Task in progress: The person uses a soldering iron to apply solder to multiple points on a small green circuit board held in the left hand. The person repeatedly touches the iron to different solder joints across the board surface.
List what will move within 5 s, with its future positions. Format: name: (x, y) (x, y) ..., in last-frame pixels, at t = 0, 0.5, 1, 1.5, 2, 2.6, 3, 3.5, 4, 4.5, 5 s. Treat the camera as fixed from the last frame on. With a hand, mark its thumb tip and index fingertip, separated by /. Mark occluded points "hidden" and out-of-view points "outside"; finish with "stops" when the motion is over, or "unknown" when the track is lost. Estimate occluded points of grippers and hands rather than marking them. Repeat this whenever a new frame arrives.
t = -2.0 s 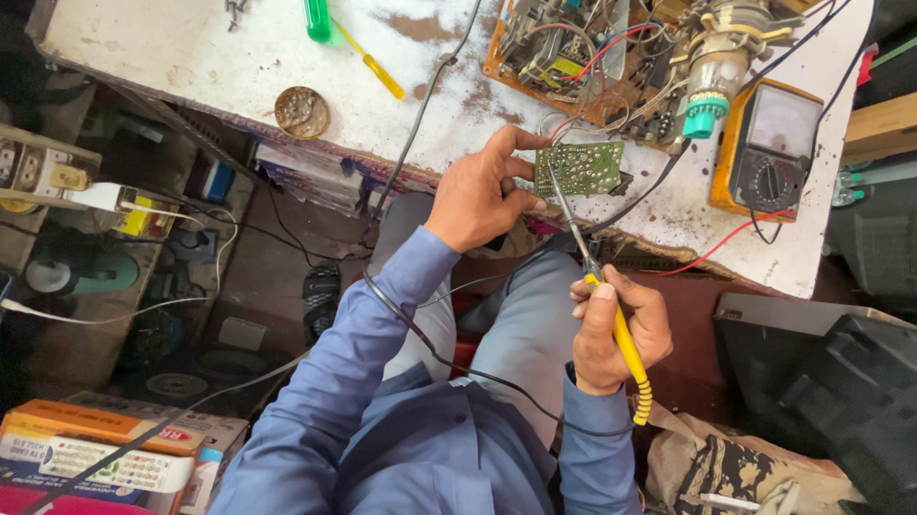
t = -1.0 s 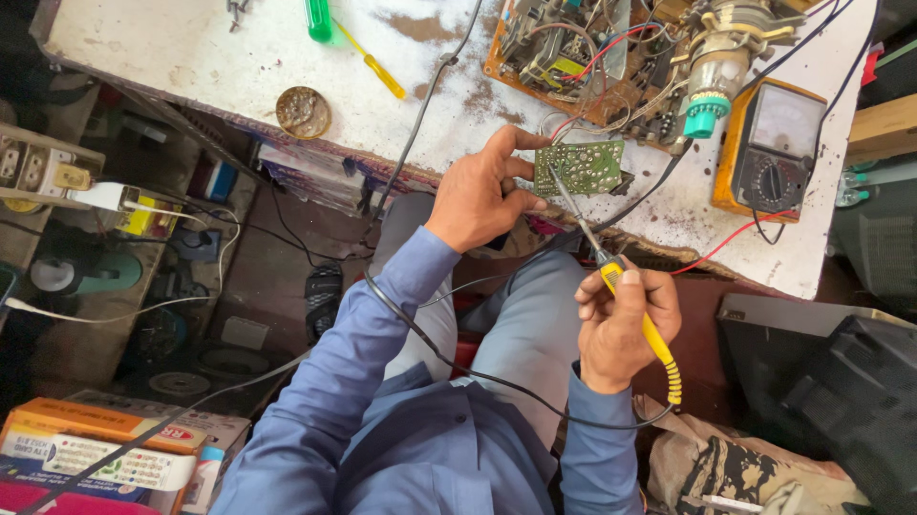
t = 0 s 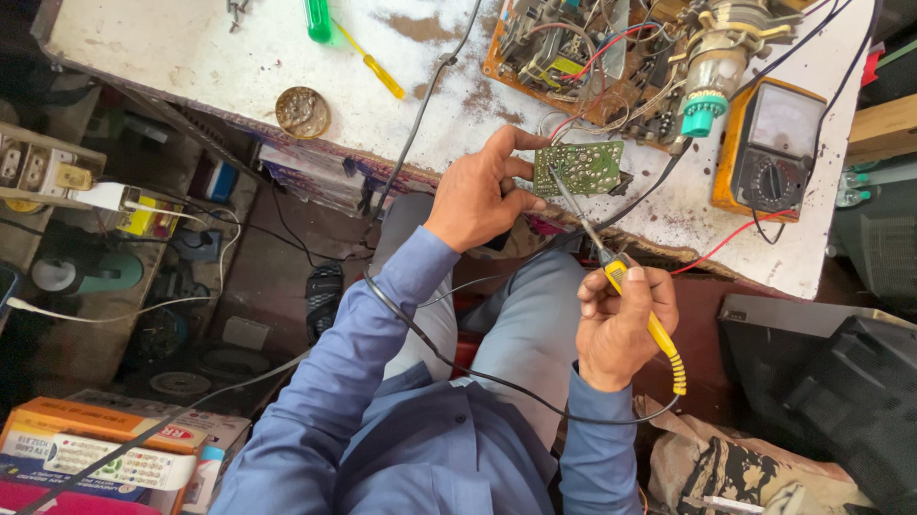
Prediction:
yellow-handled soldering iron: (616, 272) (602, 280) (592, 278) (585, 278) (584, 280) (581, 279) (580, 280) (581, 280) (586, 280) (579, 278) (588, 279)
right hand: (641, 272)/(626, 273) (622, 281)/(616, 270) (596, 284)/(603, 267) (588, 283)/(595, 268) (588, 282)/(595, 269) (582, 286)/(589, 270) (583, 286)/(588, 270) (583, 283)/(590, 270) (591, 286)/(597, 273) (584, 285)/(590, 268) (590, 284)/(597, 270)

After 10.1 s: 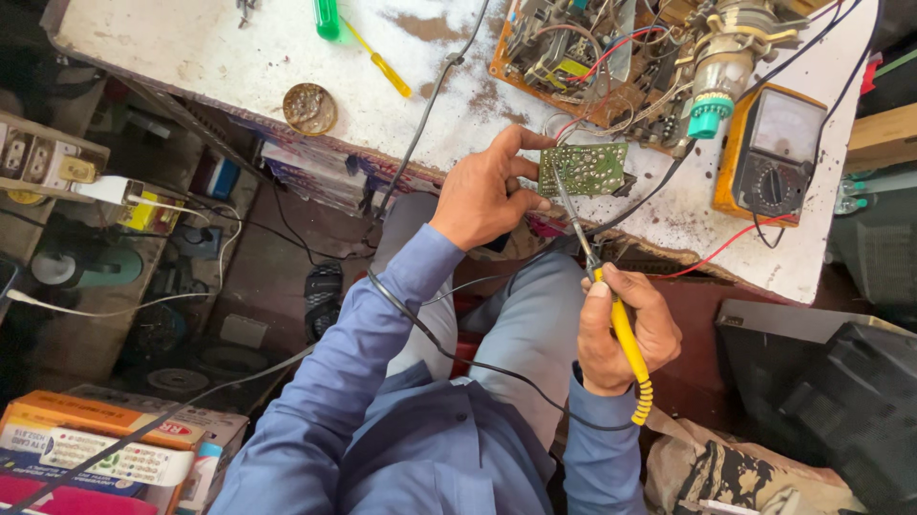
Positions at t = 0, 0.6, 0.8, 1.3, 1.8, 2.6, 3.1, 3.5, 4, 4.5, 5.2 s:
yellow-handled soldering iron: (600, 276) (616, 277) (622, 274) (626, 270) (631, 273) (620, 276) (608, 275) (599, 274) (635, 286) (650, 289) (491, 202)
small green circuit board: (582, 169) (583, 170) (584, 170) (584, 169) (584, 170) (584, 165) (585, 169) (584, 168) (583, 170) (584, 168) (650, 205)
left hand: (543, 206)/(545, 143) (545, 207)/(546, 141) (545, 207)/(546, 141) (545, 207)/(546, 141) (545, 206)/(546, 140) (543, 199)/(541, 137) (545, 203)/(546, 139) (545, 204)/(545, 140) (544, 206)/(546, 142) (547, 206)/(546, 143) (603, 209)/(617, 164)
right hand: (606, 282)/(612, 267) (637, 278)/(632, 267) (647, 275)/(634, 266) (650, 269)/(634, 268) (658, 273)/(644, 272) (643, 278)/(636, 268) (625, 276)/(623, 265) (607, 281)/(613, 266) (653, 294)/(655, 281) (654, 298)/(664, 288) (498, 210)/(496, 189)

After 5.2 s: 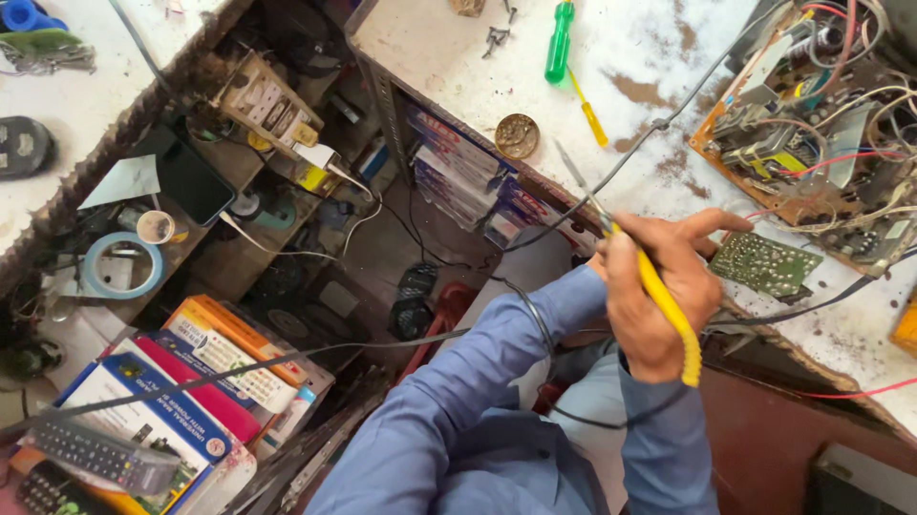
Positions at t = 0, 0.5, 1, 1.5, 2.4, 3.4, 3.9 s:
yellow-handled soldering iron: (618, 233) (534, 184) (764, 318) (771, 371) (735, 362) (731, 345) (728, 347)
small green circuit board: (764, 265) (719, 236) (684, 213) (714, 238) (698, 227) stops
left hand: (709, 258)/(735, 217) (616, 185)/(671, 171) (642, 246)/(653, 184) (661, 261)/(688, 202) (646, 251)/(672, 193) stops
right hand: (625, 242)/(625, 221) (540, 183)/(541, 164) (806, 324)/(779, 309) (790, 387)/(789, 370) (746, 376)/(755, 359) (759, 352)/(736, 336) (756, 355)/(735, 339)

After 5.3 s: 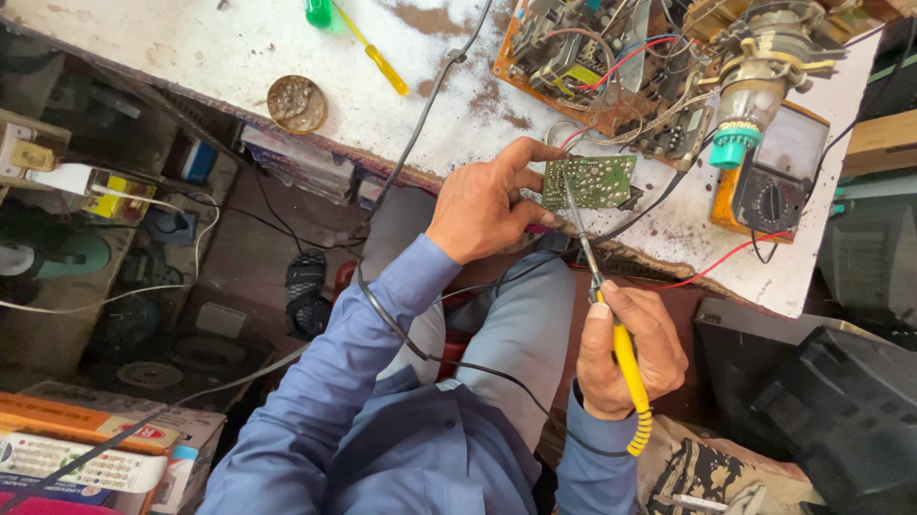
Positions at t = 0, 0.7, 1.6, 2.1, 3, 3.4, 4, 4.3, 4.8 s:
yellow-handled soldering iron: (602, 298) (616, 293) (626, 293) (625, 292) (624, 295) (623, 301) (607, 299) stops
right hand: (606, 301)/(613, 283) (633, 301)/(633, 283) (644, 294)/(639, 280) (644, 293)/(636, 281) (643, 296)/(638, 282) (644, 304)/(639, 290) (614, 306)/(620, 287) stops

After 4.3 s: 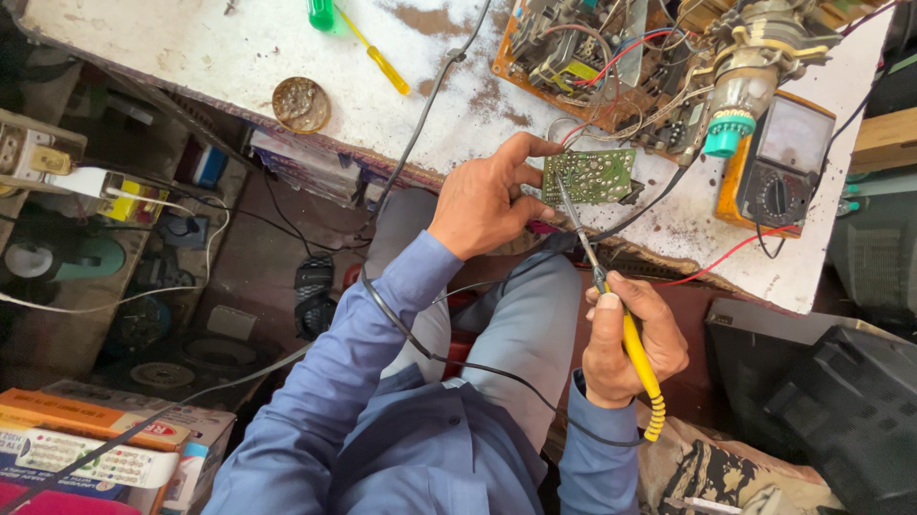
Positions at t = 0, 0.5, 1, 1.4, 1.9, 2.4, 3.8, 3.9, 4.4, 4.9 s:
yellow-handled soldering iron: (606, 289) (607, 289) (661, 304) (649, 303) (655, 300) (658, 291) (612, 289) (613, 291) (610, 287) (619, 294)
right hand: (611, 294)/(618, 274) (614, 296)/(620, 277) (682, 312)/(677, 296) (667, 310)/(664, 296) (678, 303)/(670, 292) (682, 291)/(661, 279) (628, 296)/(624, 280) (630, 297)/(626, 282) (627, 294)/(623, 278) (637, 299)/(633, 283)

